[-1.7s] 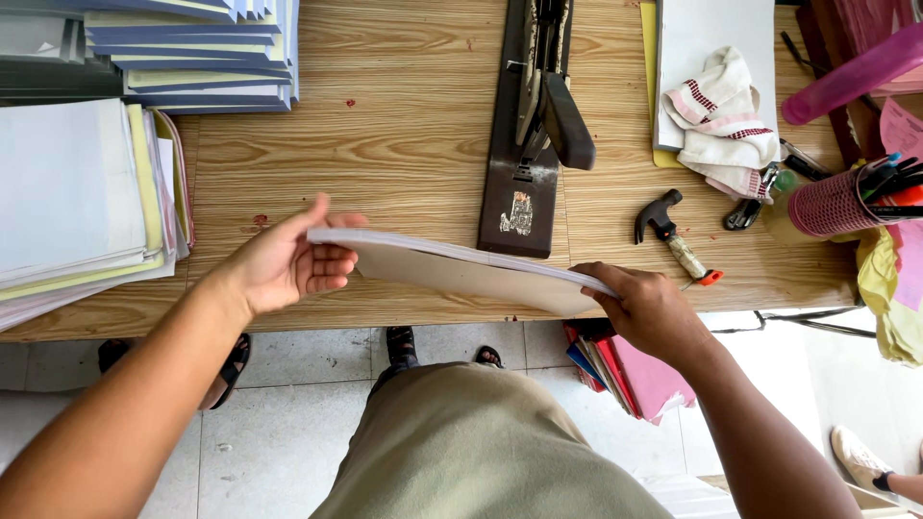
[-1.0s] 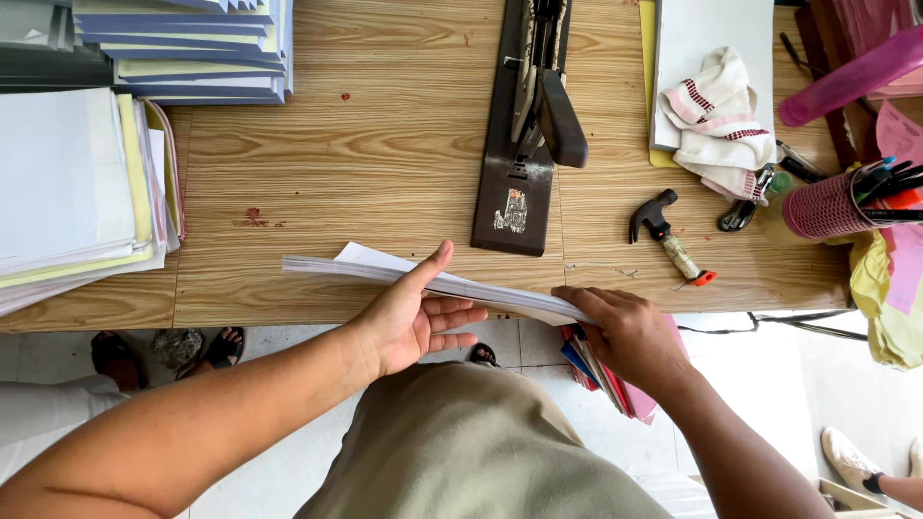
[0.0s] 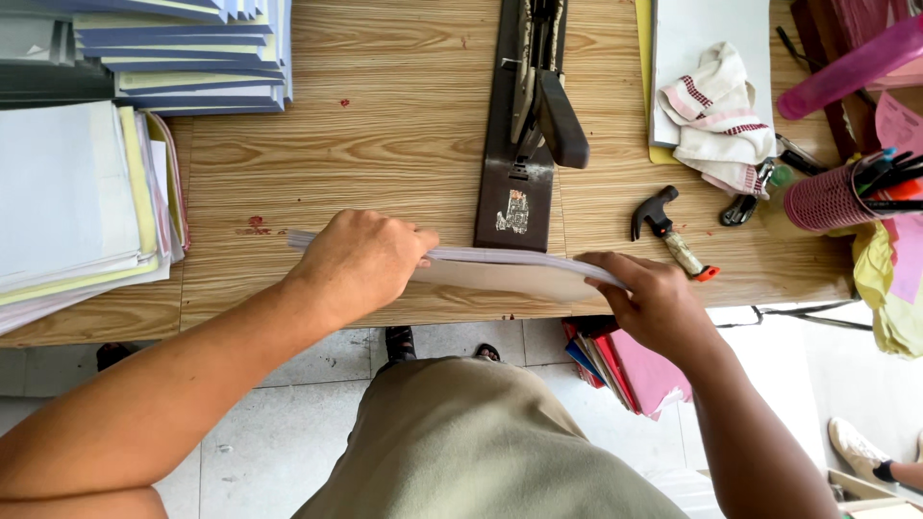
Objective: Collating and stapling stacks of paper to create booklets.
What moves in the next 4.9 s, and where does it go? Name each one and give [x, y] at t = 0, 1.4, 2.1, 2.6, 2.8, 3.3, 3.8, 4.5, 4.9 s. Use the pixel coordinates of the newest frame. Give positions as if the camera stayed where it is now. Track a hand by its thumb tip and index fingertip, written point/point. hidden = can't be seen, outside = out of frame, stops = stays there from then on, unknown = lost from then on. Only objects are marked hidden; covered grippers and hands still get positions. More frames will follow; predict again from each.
stack of white paper with cardboard backing: [461, 268] [479, 254] [489, 237] [481, 247] [477, 257] [473, 254] [478, 258] [484, 248] [497, 259]
left hand: [426, 261]/[411, 258] [393, 251]/[384, 232] [394, 256]/[384, 246] [397, 263]/[383, 237] [398, 271]/[386, 242] [397, 273]/[385, 253] [395, 267]/[383, 247] [408, 253]/[391, 228] [414, 265]/[400, 231]
right hand: [596, 286]/[582, 266] [566, 279]/[580, 269] [581, 282]/[590, 285] [559, 289]/[576, 273] [556, 294]/[574, 258] [574, 280]/[600, 263] [566, 293]/[612, 242] [580, 272]/[594, 263] [592, 288]/[613, 268]

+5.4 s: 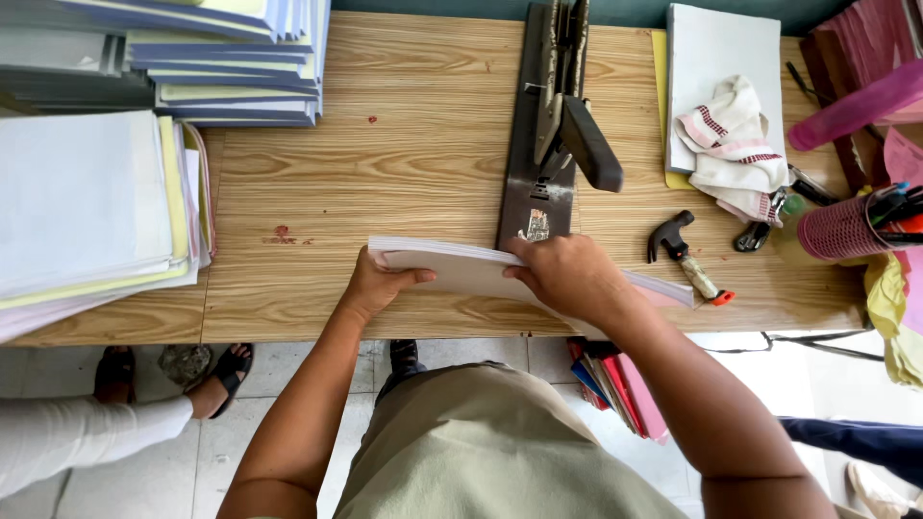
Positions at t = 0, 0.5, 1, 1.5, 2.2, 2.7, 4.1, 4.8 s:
stack of white paper with cardboard backing: [498, 275] [439, 170] [430, 182] [440, 197] [460, 194] [506, 240] [484, 235] [489, 240]
left hand: [435, 284]/[425, 254] [385, 219]/[371, 194] [391, 222]/[365, 212] [402, 236]/[382, 223] [433, 237]/[422, 209] [441, 191]/[452, 179] [413, 249]/[396, 236] [419, 246]/[407, 226]
right hand: [511, 274]/[511, 239] [504, 195]/[510, 196] [472, 209]/[478, 208] [466, 231]/[473, 215] [529, 239]/[533, 247] [552, 258]/[530, 240] [478, 278]/[470, 255] [592, 247]/[612, 242]

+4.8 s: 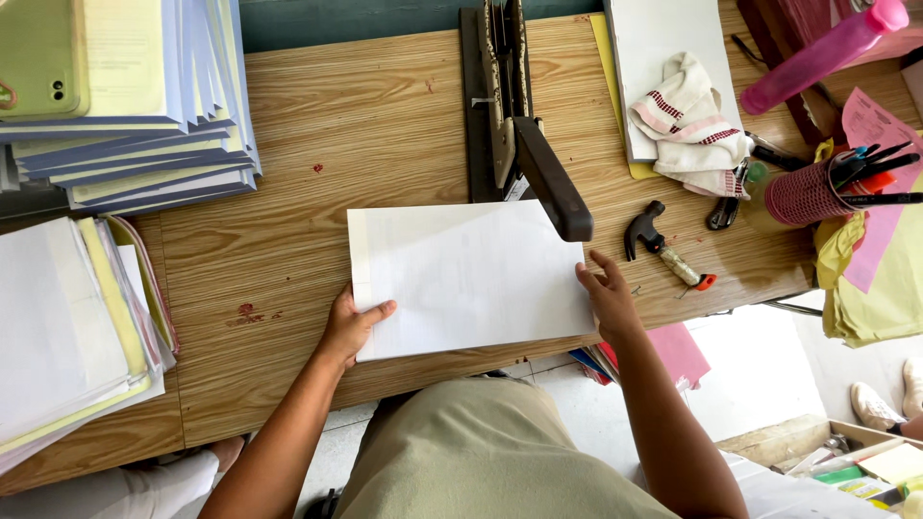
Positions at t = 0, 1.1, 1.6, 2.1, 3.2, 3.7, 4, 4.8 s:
right hand: [574, 265]/[593, 252] [572, 259]/[578, 258] [572, 261]/[578, 258] [570, 262]/[575, 260] [579, 268]/[584, 260] [535, 206]/[533, 144] [534, 239]/[531, 171] [531, 252]/[529, 192]

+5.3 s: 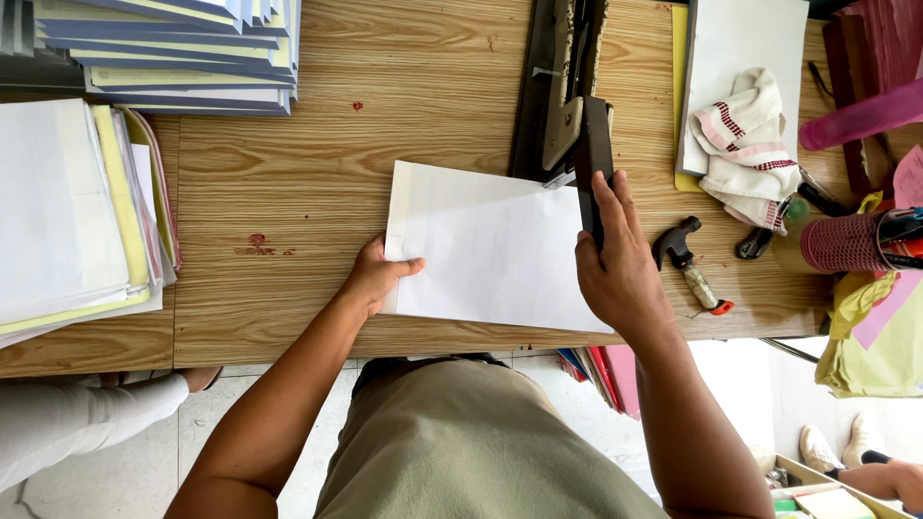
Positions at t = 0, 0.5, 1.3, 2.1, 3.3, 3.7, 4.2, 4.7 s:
left hand: [427, 260]/[410, 238] [426, 259]/[410, 237] [428, 259]/[413, 236] [427, 259]/[414, 236] [431, 260]/[414, 239] [429, 261]/[414, 237] [429, 258]/[412, 229] [402, 257]/[385, 225]
right hand: [585, 238]/[596, 173] [592, 231]/[599, 167] [589, 234]/[597, 172] [584, 214]/[596, 181] [578, 214]/[603, 153] [631, 212]/[638, 217] [595, 247]/[605, 249] [580, 248]/[590, 242]

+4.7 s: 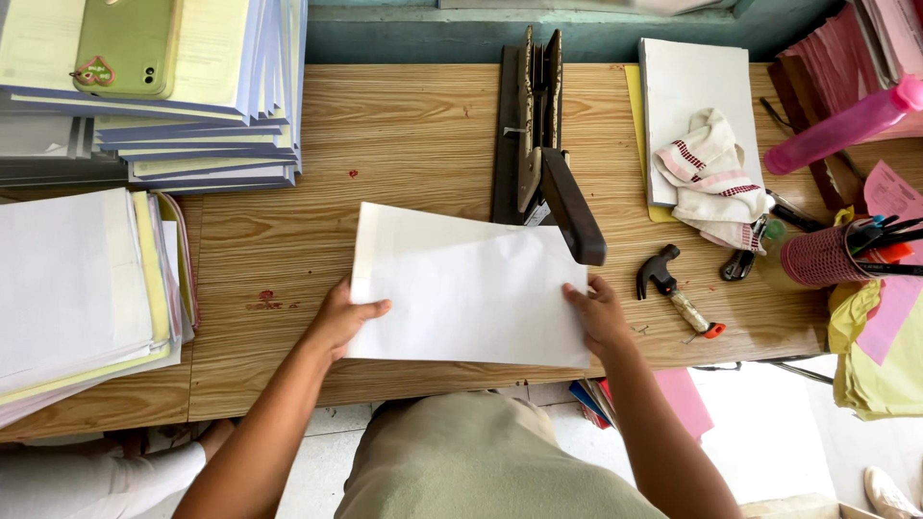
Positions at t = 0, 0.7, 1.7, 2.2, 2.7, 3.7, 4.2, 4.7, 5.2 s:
stack of white paper with cardboard backing: [470, 287] [445, 289] stops
left hand: [391, 305]/[376, 278] [369, 306]/[356, 280] stops
right hand: [559, 285]/[570, 279] [498, 267]/[516, 233] [517, 262]/[549, 224] [539, 203]/[568, 147] [541, 253]/[561, 202] stops

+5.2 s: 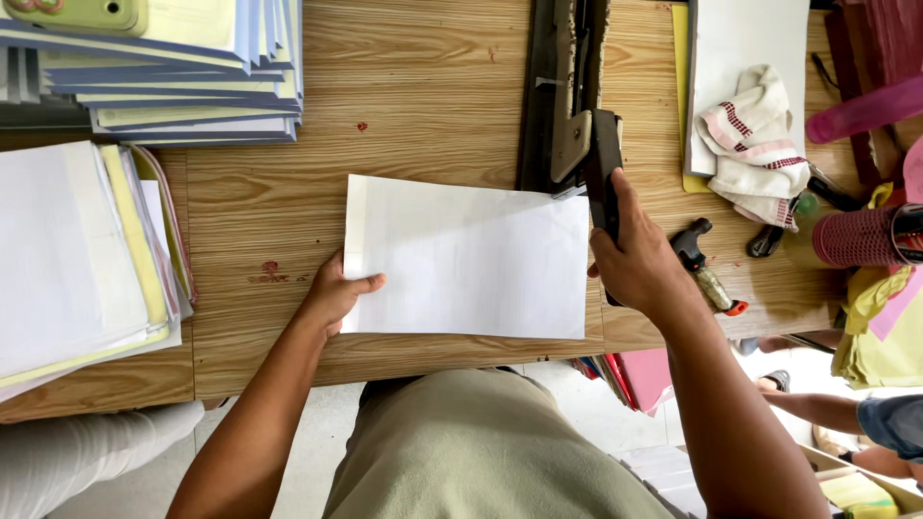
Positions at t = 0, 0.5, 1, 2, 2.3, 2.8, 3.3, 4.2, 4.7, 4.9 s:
stack of white paper with cardboard backing: [464, 259] [465, 260] [465, 259] [459, 263] [469, 262] [468, 263] [480, 273] [565, 264] [579, 264] [588, 264]
left hand: [388, 278]/[371, 250] [386, 278]/[370, 250] [388, 278]/[372, 250] [385, 275]/[367, 249] [389, 279]/[371, 253] [390, 279]/[372, 250] [400, 296]/[382, 257] [495, 275]/[475, 249] [497, 272]/[480, 248] [510, 271]/[491, 247]
right hand: [599, 236]/[614, 178] [594, 236]/[610, 177] [594, 239]/[611, 179] [562, 241]/[592, 184] [609, 224]/[629, 167] [573, 282]/[592, 277] [577, 303]/[581, 301] [658, 299]/[672, 283] [681, 301]/[698, 279] [687, 301]/[708, 276]

